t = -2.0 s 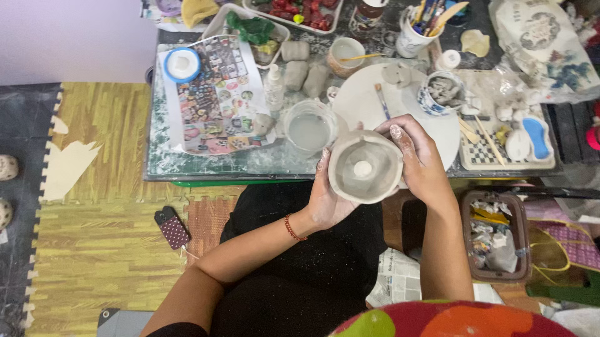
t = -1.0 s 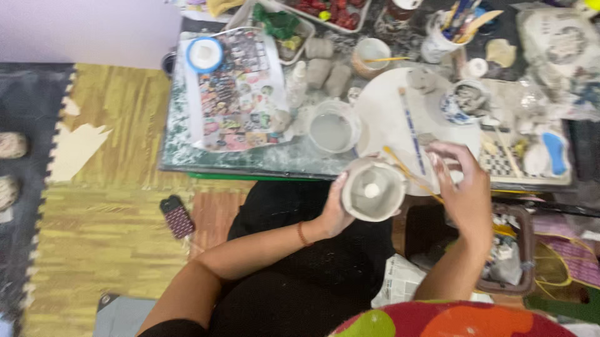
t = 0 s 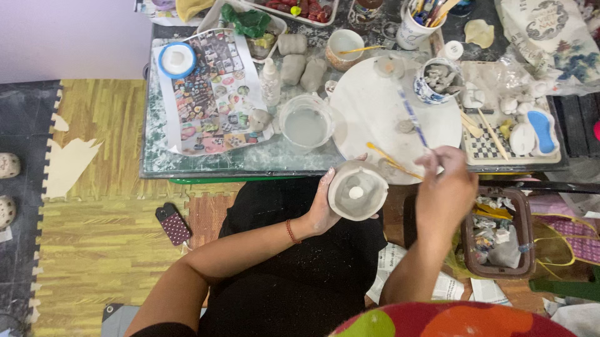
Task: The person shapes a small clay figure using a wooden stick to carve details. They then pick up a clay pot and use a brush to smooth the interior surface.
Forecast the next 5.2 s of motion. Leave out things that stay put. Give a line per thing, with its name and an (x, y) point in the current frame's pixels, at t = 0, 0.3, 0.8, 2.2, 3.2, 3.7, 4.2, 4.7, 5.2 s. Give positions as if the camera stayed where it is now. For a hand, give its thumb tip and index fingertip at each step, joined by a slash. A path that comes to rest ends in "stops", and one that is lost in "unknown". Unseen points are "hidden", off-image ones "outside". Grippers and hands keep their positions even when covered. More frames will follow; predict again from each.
grey clay pot: (357, 191) (353, 196) (294, 134) (308, 65) (297, 68) (294, 59) (309, 66) (358, 85) (364, 82)
blue-handled paintbrush: (419, 131) (376, 158) (338, 139) (316, 172) (302, 199) (230, 217) (401, 206) (434, 183) (426, 156)
left hand: (330, 167)/(364, 160) (324, 175)/(359, 161) (255, 146)/(266, 104) (247, 47)/outside (241, 61)/outside (236, 51)/outside (266, 57)/outside (329, 68)/(338, 34) (333, 66)/(347, 37)
right hand: (429, 153)/(437, 153) (399, 162)/(407, 154) (334, 131)/(332, 124) (451, 120)/(449, 108) (429, 133)/(436, 119) (401, 155)/(395, 133) (508, 174)/(509, 157) (458, 182)/(458, 183) (451, 168)/(448, 167)

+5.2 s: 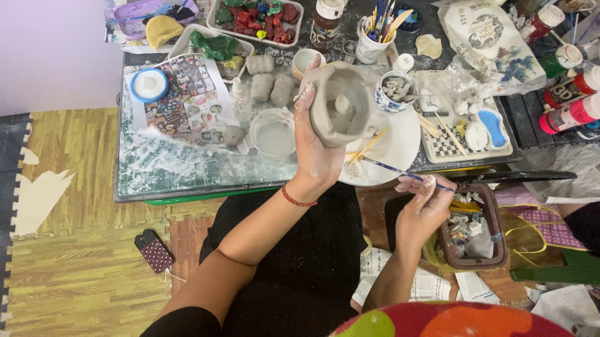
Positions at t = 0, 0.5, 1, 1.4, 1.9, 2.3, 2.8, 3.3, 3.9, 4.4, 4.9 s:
grey clay pot: (338, 103) (337, 102) (330, 100) (325, 99) (326, 97) (294, 86) (240, 79) (288, 93) (301, 95) (339, 132) (335, 130)
blue-handled paintbrush: (403, 172) (394, 172) (385, 157) (360, 148) (363, 140) (402, 160) (328, 144) (372, 189) (381, 185) (425, 193) (421, 189)
left hand: (308, 91)/(319, 62) (307, 89)/(318, 59) (297, 86)/(307, 54) (295, 87)/(303, 55) (294, 86)/(304, 55) (251, 80)/(266, 42) (193, 84)/(204, 46) (246, 86)/(261, 52) (261, 86)/(276, 56) (318, 121)/(330, 98) (317, 121)/(323, 100)
right hand: (429, 178)/(427, 177) (419, 177)/(418, 178) (377, 163)/(378, 156) (357, 149)/(360, 143) (355, 143)/(362, 138) (414, 176)/(401, 152) (336, 144)/(328, 140) (389, 194)/(385, 192) (394, 182)/(389, 181) (455, 193)/(443, 198) (447, 188)/(434, 194)

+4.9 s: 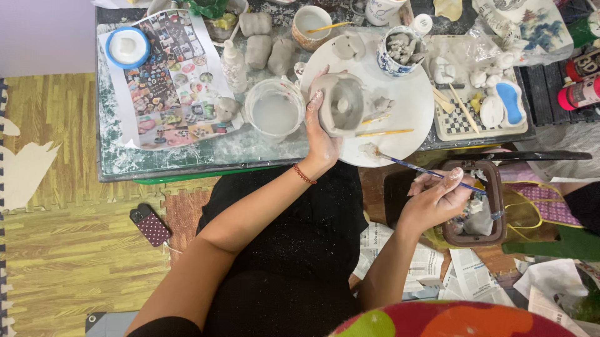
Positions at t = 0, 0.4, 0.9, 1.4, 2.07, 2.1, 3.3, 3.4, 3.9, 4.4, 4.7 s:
blue-handled paintbrush: (430, 172) (428, 173) (404, 182) (407, 183) (427, 181) (427, 181) (412, 185) (410, 186) (428, 167) (425, 158) (423, 150)
right hand: (460, 173)/(444, 177) (456, 174)/(441, 176) (425, 194)/(419, 188) (423, 195)/(417, 186) (455, 183)/(439, 187) (455, 183)/(440, 186) (427, 194)/(424, 189) (427, 194)/(423, 190) (461, 168)/(447, 170) (458, 154)/(443, 160) (453, 141)/(438, 150)

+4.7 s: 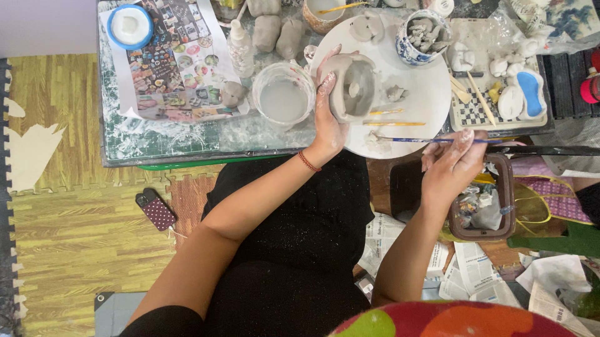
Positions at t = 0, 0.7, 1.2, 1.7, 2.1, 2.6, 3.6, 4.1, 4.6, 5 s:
blue-handled paintbrush: (436, 140) (425, 173) (402, 188) (408, 182) (406, 184) (409, 184) (408, 178) (405, 183) (401, 183) (401, 178)
right hand: (469, 132)/(452, 141) (443, 183)/(438, 172) (408, 210)/(406, 189) (421, 198)/(416, 182) (416, 199)/(413, 181) (416, 193)/(411, 180) (416, 191)/(410, 178) (415, 194)/(408, 182) (408, 191)/(404, 179) (408, 188)/(404, 177)

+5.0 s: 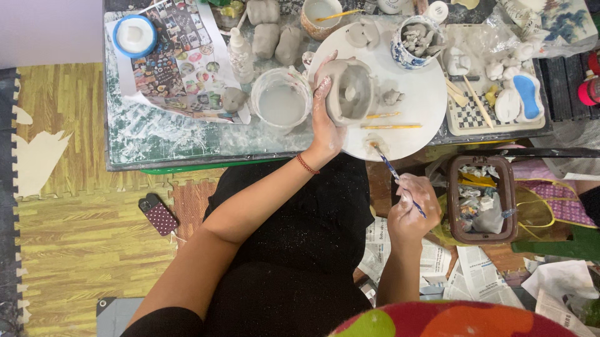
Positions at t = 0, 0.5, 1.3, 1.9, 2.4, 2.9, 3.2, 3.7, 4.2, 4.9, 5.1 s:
blue-handled paintbrush: (399, 180) (432, 178) (436, 120) (426, 111) (421, 161) (395, 189) (397, 192) (391, 192) (395, 193) (400, 178) (410, 176)
right hand: (406, 189)/(403, 179) (459, 191)/(446, 186) (468, 102)/(455, 115) (450, 88)/(439, 104) (434, 163)/(426, 164) (396, 208)/(399, 196) (399, 213)/(400, 195) (392, 211)/(394, 193) (398, 209)/(395, 190) (408, 195)/(406, 182) (417, 187)/(414, 177)

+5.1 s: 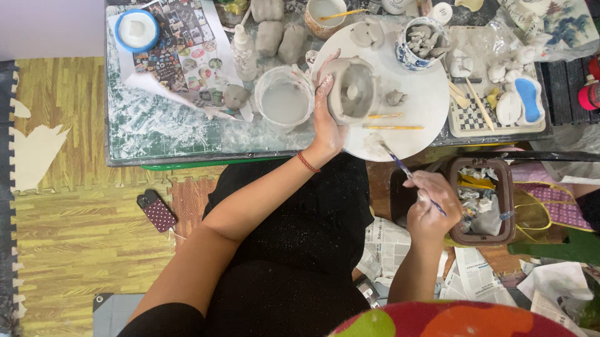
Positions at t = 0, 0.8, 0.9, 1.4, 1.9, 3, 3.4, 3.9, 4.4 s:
grey clay pot: (348, 91) (396, 82) (413, 78) (418, 95) (420, 106) (418, 108) (417, 104) stops
blue-handled paintbrush: (412, 178) (497, 196) (508, 215) (521, 193) (473, 184) (533, 193) (480, 179) (537, 193) (476, 190)
left hand: (329, 80)/(337, 54) (350, 48)/(411, 22) (360, 37)/(435, 8) (371, 65)/(425, 16) (375, 82)/(426, 33) (379, 75)/(436, 35) (384, 75)/(434, 30) (380, 76)/(428, 28) (375, 72)/(414, 29)
right hand: (419, 189)/(416, 179) (555, 215)/(528, 205) (584, 234)/(555, 217) (557, 213)/(561, 209) (486, 183)/(508, 177) (578, 220)/(587, 211) (480, 204)/(497, 178) (577, 217)/outside (481, 215)/(488, 191)

